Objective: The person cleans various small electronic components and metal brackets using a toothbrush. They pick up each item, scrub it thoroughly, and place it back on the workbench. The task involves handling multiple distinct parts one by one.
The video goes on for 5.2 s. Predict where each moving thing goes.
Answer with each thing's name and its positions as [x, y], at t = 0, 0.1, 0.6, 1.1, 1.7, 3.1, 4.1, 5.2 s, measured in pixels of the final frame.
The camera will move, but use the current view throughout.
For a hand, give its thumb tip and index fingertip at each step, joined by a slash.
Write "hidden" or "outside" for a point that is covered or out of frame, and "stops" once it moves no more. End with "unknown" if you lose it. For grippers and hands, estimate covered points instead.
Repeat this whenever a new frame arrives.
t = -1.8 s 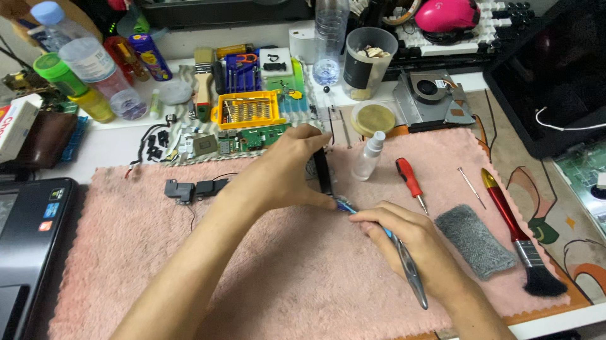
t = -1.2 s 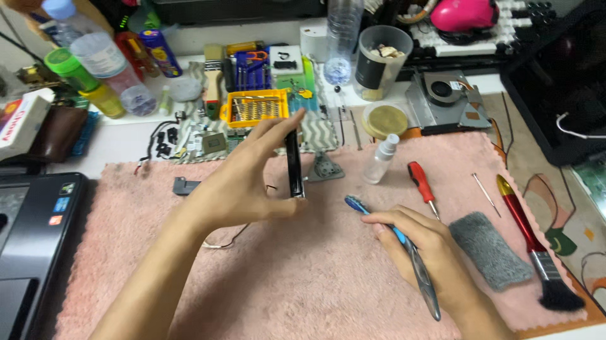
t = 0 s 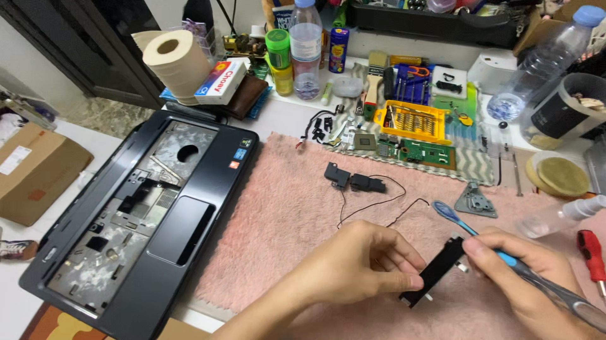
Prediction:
blue and silver toothbrush: [519, 267] [513, 263] [497, 261] [559, 300] [584, 305] [582, 299] [524, 254] [550, 299]
long black and metal bracket: [434, 271] [419, 253] [302, 126] [298, 130] stops
triangular metal bracket: [475, 201] [475, 201] [475, 201] [475, 201] [479, 202] [486, 199] [302, 119] [320, 125]
left hand: [420, 287]/[421, 273] [401, 273]/[408, 259] [298, 131]/[296, 126] [463, 186]/[468, 171] [473, 213]/[496, 183] [472, 215]/[505, 184] [300, 129]/[305, 103] [334, 187]/[370, 184]
right hand: [471, 245]/[464, 258] [469, 237]/[450, 235] [461, 244]/[449, 242] [508, 273]/[496, 272] [528, 274]/[519, 273] [534, 267]/[516, 265] [515, 261]/[501, 268] [507, 298]/[505, 258]

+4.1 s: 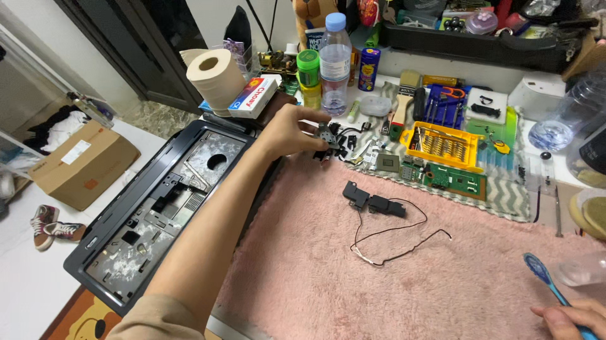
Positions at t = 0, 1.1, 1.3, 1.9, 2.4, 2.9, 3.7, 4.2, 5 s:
blue and silver toothbrush: [563, 300] outside outside outside outside outside outside outside outside
triangular metal bracket: [328, 136] [343, 145] stops
wired pair of black laptop speakers: [374, 202] [378, 205] [383, 208] [386, 216] [430, 278] [461, 283] outside outside outside
left hand: [324, 146]/[332, 120] [352, 207]/[390, 207] [367, 215]/[395, 212] [372, 228]/[396, 213] [396, 314]/[447, 268] [460, 305]/[468, 278] outside/[479, 303] outside/[480, 326] outside/[476, 283]
right hand: [551, 307]/[535, 312] outside/[536, 304] outside/[563, 338] outside outside outside outside outside outside

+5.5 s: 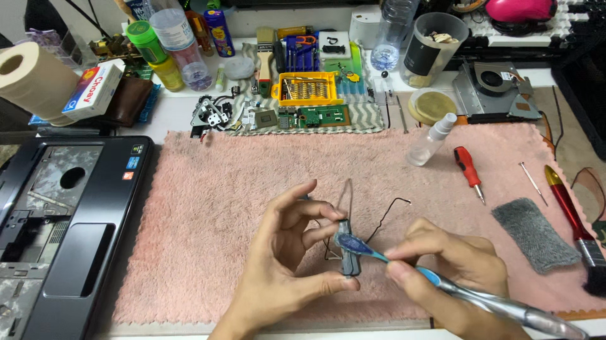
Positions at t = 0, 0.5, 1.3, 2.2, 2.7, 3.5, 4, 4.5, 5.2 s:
blue and silver toothbrush: [445, 283] [467, 299] [440, 261] [457, 259] [450, 247] [460, 246] [442, 244] [452, 231] [440, 240]
wired pair of black laptop speakers: [347, 249] [355, 248] [344, 237] [346, 238] [346, 241] [343, 234] [354, 255] [356, 257] [332, 228]
left hand: [351, 289]/[313, 183] [351, 280]/[326, 188] [339, 268]/[319, 180] [343, 268]/[309, 170] [342, 265]/[287, 165] [340, 266]/[283, 161] [350, 284]/[301, 168] [352, 289]/[301, 166] [329, 262]/[300, 162]
right hand: [388, 268]/[387, 258] [400, 293]/[397, 287] [379, 264]/[376, 261] [398, 247]/[397, 242] [398, 240]/[398, 234] [421, 216]/[422, 209] [387, 238]/[377, 232] [399, 234]/[388, 233] [390, 225]/[374, 203]

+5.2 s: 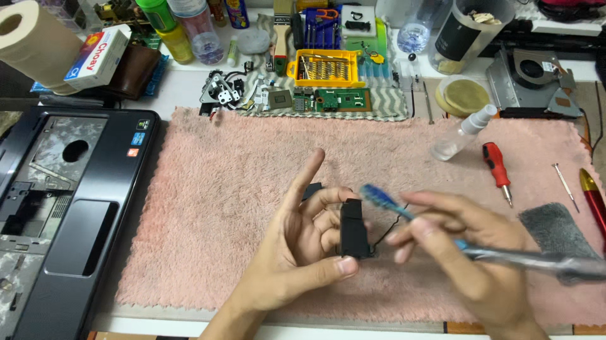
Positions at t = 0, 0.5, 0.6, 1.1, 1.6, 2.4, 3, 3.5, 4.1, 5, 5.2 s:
blue and silver toothbrush: [473, 251] [454, 256] [466, 255] [462, 264] [463, 263] [442, 272] [458, 270] [467, 272] [460, 280] [507, 253] [524, 234]
wired pair of black laptop speakers: [353, 229] [366, 245] [334, 215] [358, 224] [357, 220] [368, 213] [344, 197] [360, 219] [351, 214] [327, 188] [346, 198]
left hand: [350, 267]/[321, 154] [373, 269]/[339, 159] [345, 240]/[305, 147] [363, 245]/[327, 163] [362, 244]/[324, 168] [362, 238]/[345, 177] [325, 212]/[326, 165] [357, 242]/[353, 213] [347, 241]/[356, 190] [337, 210]/[325, 168] [346, 223]/[348, 177]
right hand: [416, 230]/[399, 204] [400, 231]/[382, 213] [414, 227]/[393, 207] [411, 238]/[387, 212] [410, 233]/[394, 211] [398, 242]/[389, 220] [416, 232]/[411, 207] [422, 242]/[399, 224] [404, 251]/[387, 233] [457, 207]/[446, 189] [477, 186]/[464, 170]

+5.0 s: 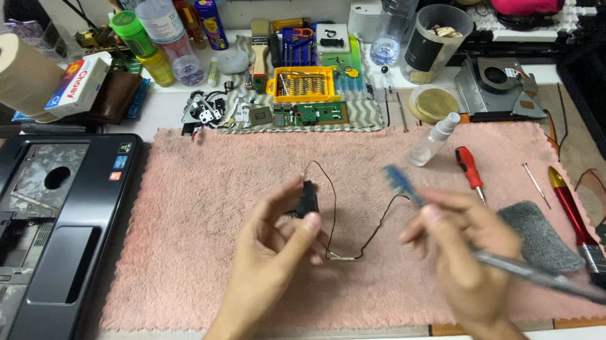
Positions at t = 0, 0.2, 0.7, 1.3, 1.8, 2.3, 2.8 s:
blue and silver toothbrush: [478, 254] [494, 234] [490, 226] [414, 276] [414, 283] [417, 302] [432, 300]
wired pair of black laptop speakers: [307, 200] [325, 209] [316, 202] [317, 220] [328, 235] [332, 235] [321, 247]
left hand: [315, 222]/[304, 181] [326, 234]/[325, 189] [280, 211]/[312, 162] [313, 242]/[292, 230] [311, 259]/[303, 193] [314, 269]/[303, 175] [326, 300]/[289, 179]
right hand: [430, 213]/[420, 196] [448, 191]/[436, 176] [441, 187]/[431, 172] [369, 249]/[356, 227] [367, 251]/[358, 230] [363, 276]/[350, 259] [368, 287]/[349, 275]

